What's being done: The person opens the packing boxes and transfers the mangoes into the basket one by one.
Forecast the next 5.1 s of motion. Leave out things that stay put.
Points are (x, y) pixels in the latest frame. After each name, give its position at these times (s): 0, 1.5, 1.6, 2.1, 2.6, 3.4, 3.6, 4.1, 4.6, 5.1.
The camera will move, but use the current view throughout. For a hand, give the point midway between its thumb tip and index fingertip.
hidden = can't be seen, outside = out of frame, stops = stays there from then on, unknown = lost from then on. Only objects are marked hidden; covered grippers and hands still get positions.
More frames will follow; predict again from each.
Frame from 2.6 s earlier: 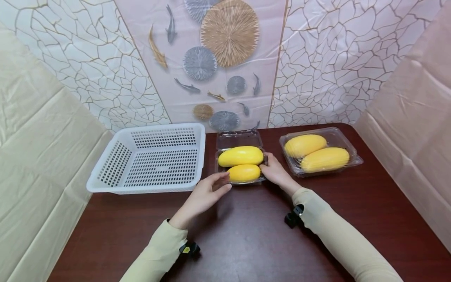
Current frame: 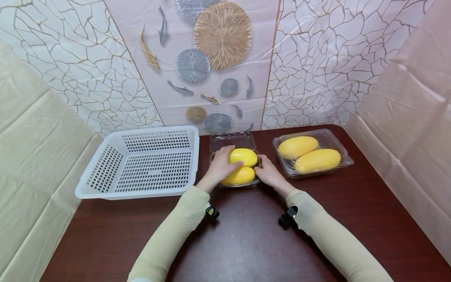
large yellow mango: (236, 157) (236, 158) (236, 158) (236, 157) (238, 153) (243, 146) (245, 144) (247, 138) (248, 135) (232, 126)
left hand: (243, 153) (245, 154) (245, 154) (245, 155) (246, 151) (249, 143) (251, 141) (253, 135) (253, 133) (238, 124)

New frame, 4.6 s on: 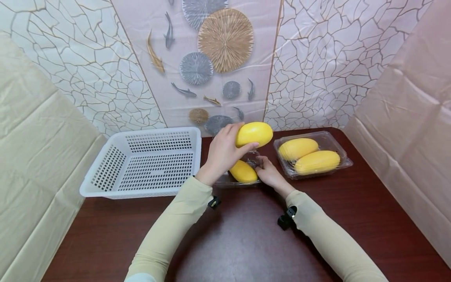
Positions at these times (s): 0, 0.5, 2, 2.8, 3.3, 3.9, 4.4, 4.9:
large yellow mango: (249, 136) (234, 127) (160, 100) (130, 107) (124, 117) (129, 127) (135, 132) (141, 136)
left hand: (255, 133) (240, 125) (165, 97) (132, 102) (126, 111) (133, 121) (142, 127) (148, 131)

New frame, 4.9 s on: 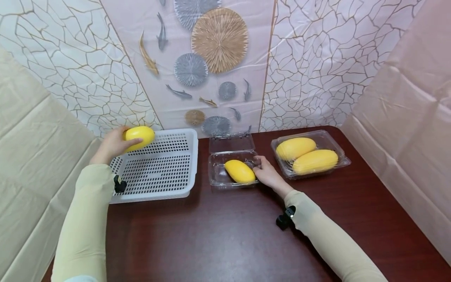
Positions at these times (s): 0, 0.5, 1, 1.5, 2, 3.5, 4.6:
large yellow mango: (136, 139) (139, 145) (142, 151) (141, 156) (137, 159) (126, 166) (123, 166)
left hand: (143, 134) (146, 140) (150, 147) (149, 150) (144, 151) (127, 158) (127, 159)

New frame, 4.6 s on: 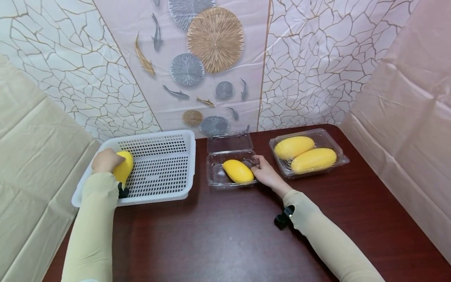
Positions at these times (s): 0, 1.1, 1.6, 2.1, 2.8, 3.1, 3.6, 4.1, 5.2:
left hand: (125, 160) (140, 148) (151, 142) (161, 139) (177, 137) (181, 137) (190, 140) (199, 144) (222, 155)

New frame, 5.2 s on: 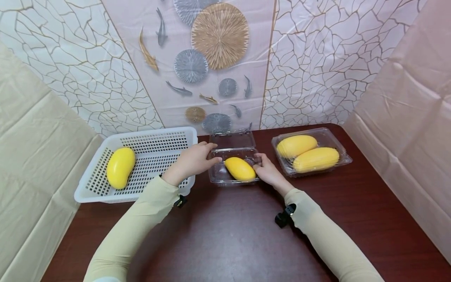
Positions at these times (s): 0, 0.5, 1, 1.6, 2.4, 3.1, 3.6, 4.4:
left hand: (224, 153) (229, 158) (233, 161) (238, 165) (244, 170) stops

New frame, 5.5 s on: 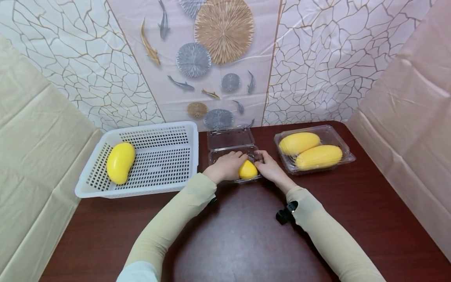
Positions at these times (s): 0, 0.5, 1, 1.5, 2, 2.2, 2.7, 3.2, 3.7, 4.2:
small orange-yellow mango: (243, 168) (243, 168) (242, 169) (240, 166) (239, 163) (240, 159) (241, 153) (241, 149) (233, 147) (224, 146)
left hand: (250, 166) (251, 166) (249, 166) (244, 165) (244, 163) (244, 161) (245, 154) (245, 150) (238, 149) (228, 149)

